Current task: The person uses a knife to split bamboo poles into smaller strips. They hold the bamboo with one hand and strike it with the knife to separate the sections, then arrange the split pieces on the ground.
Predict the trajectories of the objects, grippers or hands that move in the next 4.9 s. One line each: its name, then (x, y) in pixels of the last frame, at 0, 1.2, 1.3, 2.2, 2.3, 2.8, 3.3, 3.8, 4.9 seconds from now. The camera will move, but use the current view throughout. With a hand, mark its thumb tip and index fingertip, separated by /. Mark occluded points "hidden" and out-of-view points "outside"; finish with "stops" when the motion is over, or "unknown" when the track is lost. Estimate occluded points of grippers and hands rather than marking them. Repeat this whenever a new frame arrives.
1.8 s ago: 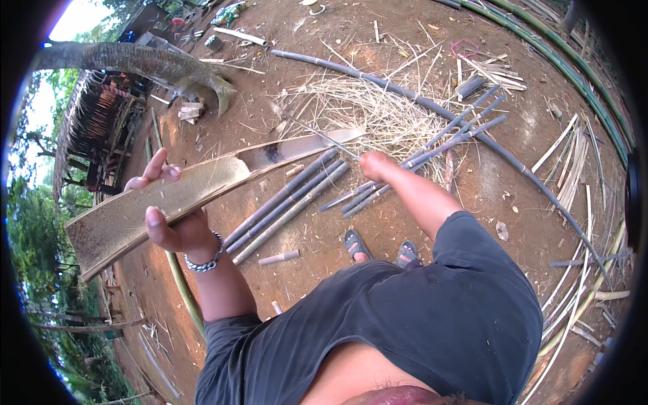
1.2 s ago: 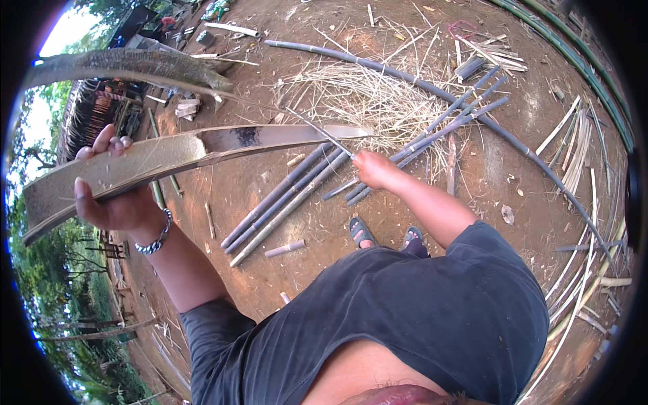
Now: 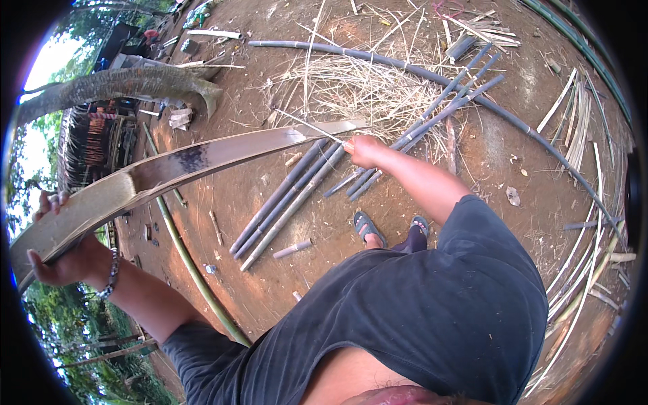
dark split bamboo half-pole: (187, 162) (214, 213) (218, 211) (274, 211) (276, 210) (271, 216) (268, 221) (271, 225) (281, 227)
machete with orange handle: (319, 131) (354, 189) (354, 188) (356, 189) (361, 189) (362, 188) (367, 189) (375, 187) (379, 186)
left hand: (38, 255)/(39, 210) (38, 264)/(41, 217) (38, 269)/(44, 212) (180, 250)/(178, 217) (177, 248)/(174, 216) (165, 237)/(159, 216) (156, 238)/(149, 220) (148, 240)/(143, 223) (137, 258)/(144, 250)
right hand: (353, 157)/(353, 152) (378, 208)/(377, 204) (380, 208)/(378, 204) (376, 209)/(376, 205) (382, 207)/(382, 204) (384, 201)/(384, 201) (386, 201)/(387, 202) (390, 200)/(389, 201) (396, 201)/(396, 200)

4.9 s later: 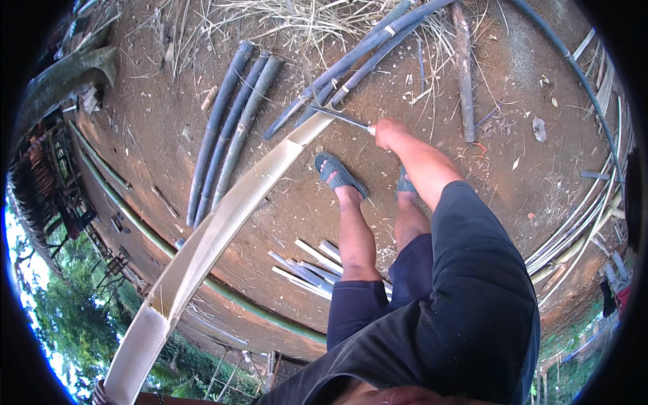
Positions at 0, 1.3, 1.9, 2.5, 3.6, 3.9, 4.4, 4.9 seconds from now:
dark split bamboo half-pole: (208, 243) (221, 248) (225, 251) (229, 262) outside outside outside (272, 389)
machete with orange handle: (344, 118) (350, 123) (359, 115) (362, 108) (471, 168) (505, 195) (470, 214) (361, 313)
right hand: (377, 141)/(376, 138) (381, 141)/(380, 137) (395, 132)/(396, 127) (394, 136)/(394, 129) (515, 204)/(515, 199) (510, 222)/(509, 216) (473, 242)/(478, 235) (364, 321)/(363, 307)

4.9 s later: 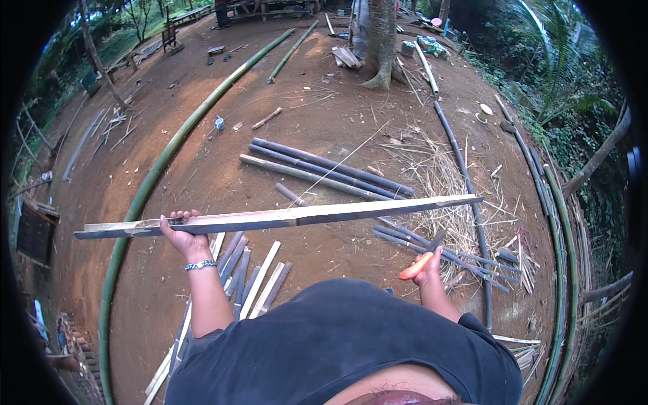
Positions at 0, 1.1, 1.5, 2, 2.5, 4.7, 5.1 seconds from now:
dark split bamboo half-pole: (278, 218) (384, 238) (450, 206) (449, 191) (445, 199) (460, 294) (441, 315)
machete with orange handle: (430, 250) (491, 198) (510, 169) (484, 148) (424, 242) (438, 338) (441, 342)
left hand: (159, 216)/(171, 217) (239, 244)/(255, 246) (282, 231)/(288, 246) (367, 182)/(361, 168) (559, 146)/(520, 75) (566, 221)/(558, 153) (502, 309)/(480, 230)
right hand: (440, 246)/(423, 254) (497, 224)/(483, 218) (500, 201)/(487, 197) (461, 193)/(456, 192) (424, 221)/(423, 213) (403, 360)/(413, 356) (404, 371)/(413, 366)

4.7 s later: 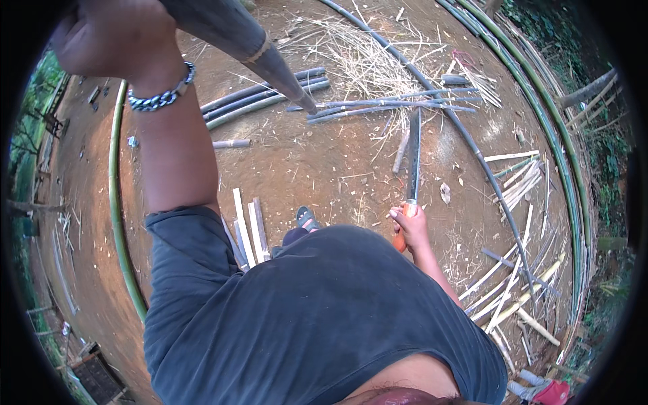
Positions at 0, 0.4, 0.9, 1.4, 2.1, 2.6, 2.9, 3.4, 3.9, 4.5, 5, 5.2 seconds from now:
dark split bamboo half-pole: (253, 49) (218, 74) (241, 133) (316, 189) (373, 296) (368, 296) (365, 296) (364, 285) (370, 295) (389, 298) (401, 298) (403, 306)
machete with orange handle: (413, 172) (418, 174) (414, 178) (485, 170) (404, 259) (320, 308) (320, 317) (319, 320) (321, 316) (343, 312) (351, 302) (373, 291)
right hand: (391, 212)/(401, 205) (400, 224)/(409, 214) (398, 237)/(406, 222) (416, 278)/(428, 246) (400, 336)/(415, 311) (399, 345)/(411, 327) (402, 348)/(412, 331) (405, 345)/(415, 333) (410, 349)/(419, 333) (413, 350)/(425, 333) (417, 346)/(428, 329) (423, 342)/(434, 326)

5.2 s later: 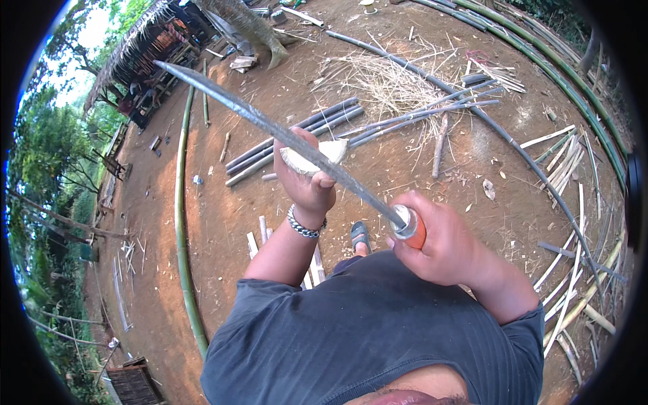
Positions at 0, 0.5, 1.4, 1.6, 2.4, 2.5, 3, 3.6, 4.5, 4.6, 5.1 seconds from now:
dark split bamboo half-pole: (324, 156) (305, 121) (287, 142) (285, 148) (290, 155) (292, 158) (292, 165) (294, 170) (301, 96) (299, 88) (292, 88)
machete with orange handle: (302, 149) (306, 85) (289, 105) (284, 116) (283, 132) (282, 135) (272, 163) (266, 180) (314, 66) (315, 51) (308, 31)
left hand: (325, 174)/(306, 141) (282, 137)/(291, 98) (302, 137)/(274, 120) (304, 145)/(273, 128) (305, 170)/(278, 140) (306, 171)/(278, 142) (301, 187)/(272, 151) (302, 194)/(280, 173) (289, 79)/(275, 65) (276, 55)/(272, 45) (195, 39)/(182, 26)
right hand: (395, 239)/(394, 209) (383, 197)/(382, 169) (371, 208)/(369, 180) (371, 212)/(367, 184) (370, 229)/(364, 196) (370, 230)/(365, 198) (367, 239)/(362, 208) (367, 250)/(360, 222) (363, 153)/(363, 130) (357, 124)/(357, 103) (345, 93)/(348, 74)

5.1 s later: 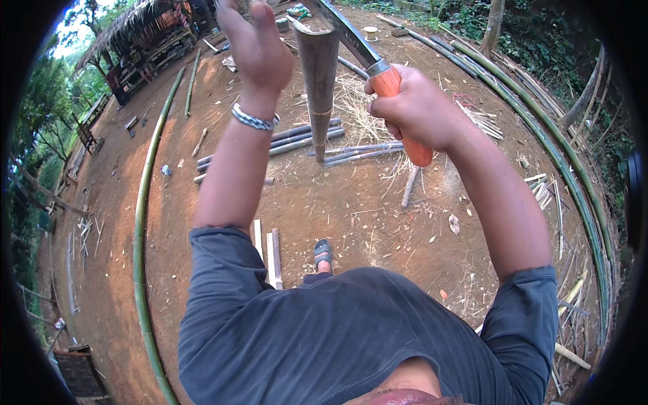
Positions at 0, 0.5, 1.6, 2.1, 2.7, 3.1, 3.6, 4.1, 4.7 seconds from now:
dark split bamboo half-pole: (320, 91) (307, 88) (314, 76) (328, 71) (322, 61) (309, 57) (309, 46) (315, 44) (309, 49)
machete with orange handle: (352, 43) (337, 41) (341, 36) (352, 24) (351, 19) (325, 65) (323, 52) (331, 33) (325, 23)
left hand: (254, 9)/outside outside unknown
right hand: (372, 108)/(374, 92) (357, 108)/(361, 93) (357, 101)/(361, 90) (363, 81)/(370, 72) (360, 68)/(368, 61) (324, 103)/(331, 99) (326, 85)/(332, 80) (336, 63)/(342, 58) (333, 49)/(338, 43)

